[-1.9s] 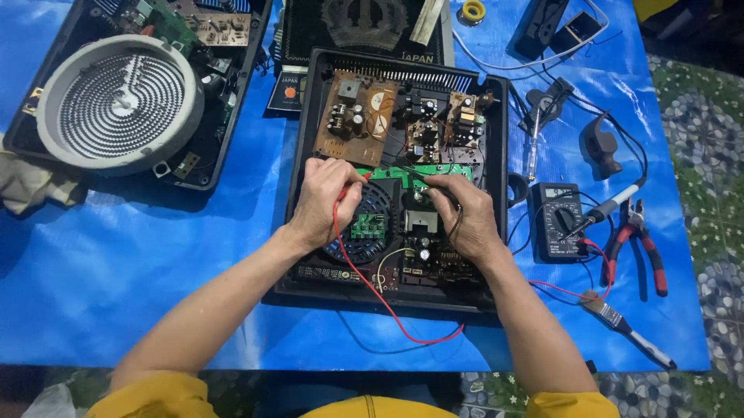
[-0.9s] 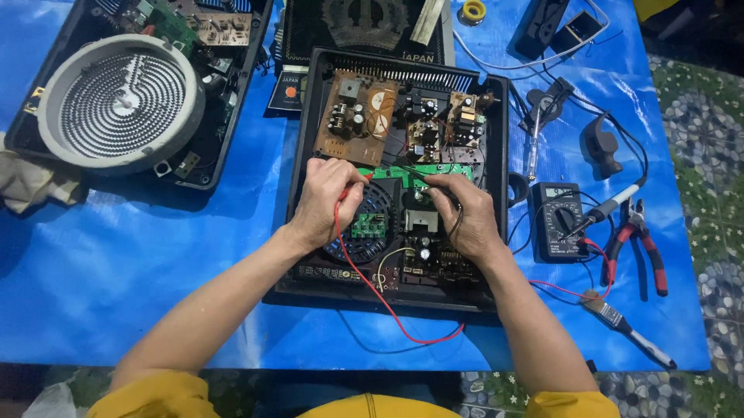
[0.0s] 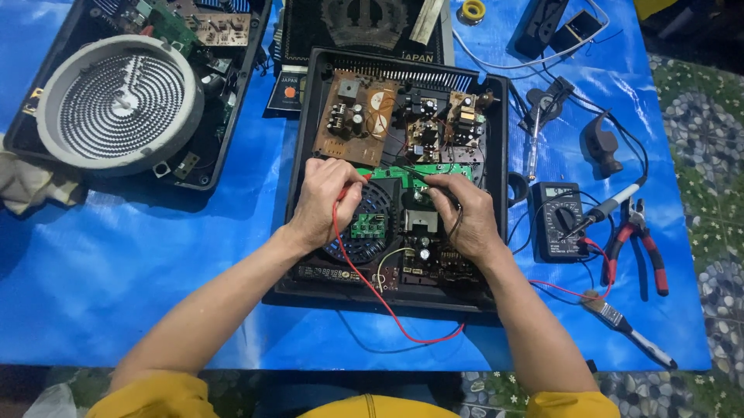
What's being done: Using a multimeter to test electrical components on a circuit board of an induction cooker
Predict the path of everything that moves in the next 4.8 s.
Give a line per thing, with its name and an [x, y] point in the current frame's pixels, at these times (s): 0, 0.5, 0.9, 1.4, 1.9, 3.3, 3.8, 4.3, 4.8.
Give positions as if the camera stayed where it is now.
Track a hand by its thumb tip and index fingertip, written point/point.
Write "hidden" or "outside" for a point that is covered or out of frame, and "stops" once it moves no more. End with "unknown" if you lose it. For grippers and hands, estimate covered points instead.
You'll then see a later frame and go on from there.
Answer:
red multimeter probe: [355, 186] [354, 188] [355, 188] [354, 188] [353, 188] [363, 191] [369, 188] [385, 185] [382, 183]
left hand: [362, 184]/[363, 187] [364, 186]/[364, 187] [365, 185]/[365, 185] [365, 186]/[362, 186] [365, 185]/[362, 186] [375, 192]/[374, 189] [379, 191]/[379, 185] [392, 192]/[395, 179] [387, 191]/[390, 180]
right hand: [431, 188]/[423, 176] [431, 187]/[424, 175] [430, 187]/[423, 175] [430, 188]/[423, 175] [430, 188]/[423, 175] [430, 188]/[424, 175] [432, 188]/[426, 175] [428, 192]/[421, 179] [420, 199]/[413, 183]

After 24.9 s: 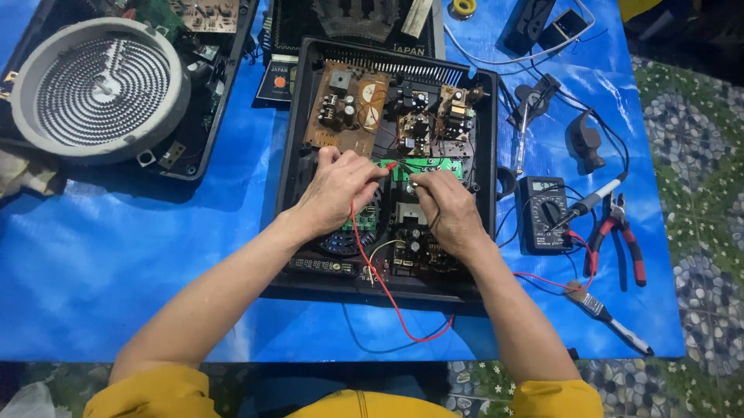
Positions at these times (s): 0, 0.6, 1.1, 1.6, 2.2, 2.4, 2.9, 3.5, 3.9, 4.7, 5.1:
red multimeter probe: [378, 176] [378, 176] [377, 177] [378, 177] [377, 177] [377, 177] [377, 176] [378, 177] [378, 176] [375, 175] [461, 210]
black multimeter probe: [418, 181] [421, 178] [421, 178] [418, 181] [422, 179] [421, 179] [420, 178] [422, 178] [421, 178] [435, 178] [550, 175]
left hand: [377, 185]/[381, 178] [377, 185]/[381, 178] [377, 185]/[381, 177] [377, 185]/[381, 178] [376, 184]/[382, 177] [376, 185]/[382, 177] [377, 184]/[381, 177] [377, 184]/[381, 177] [376, 185]/[382, 177] [377, 181]/[385, 174] [463, 222]/[474, 218]
right hand: [419, 188]/[410, 178] [423, 183]/[414, 170] [422, 183]/[413, 171] [418, 188]/[410, 175] [422, 183]/[414, 171] [422, 183]/[414, 171] [421, 183]/[413, 170] [425, 182]/[415, 170] [424, 181]/[414, 169] [430, 182]/[425, 171] [542, 179]/[534, 170]

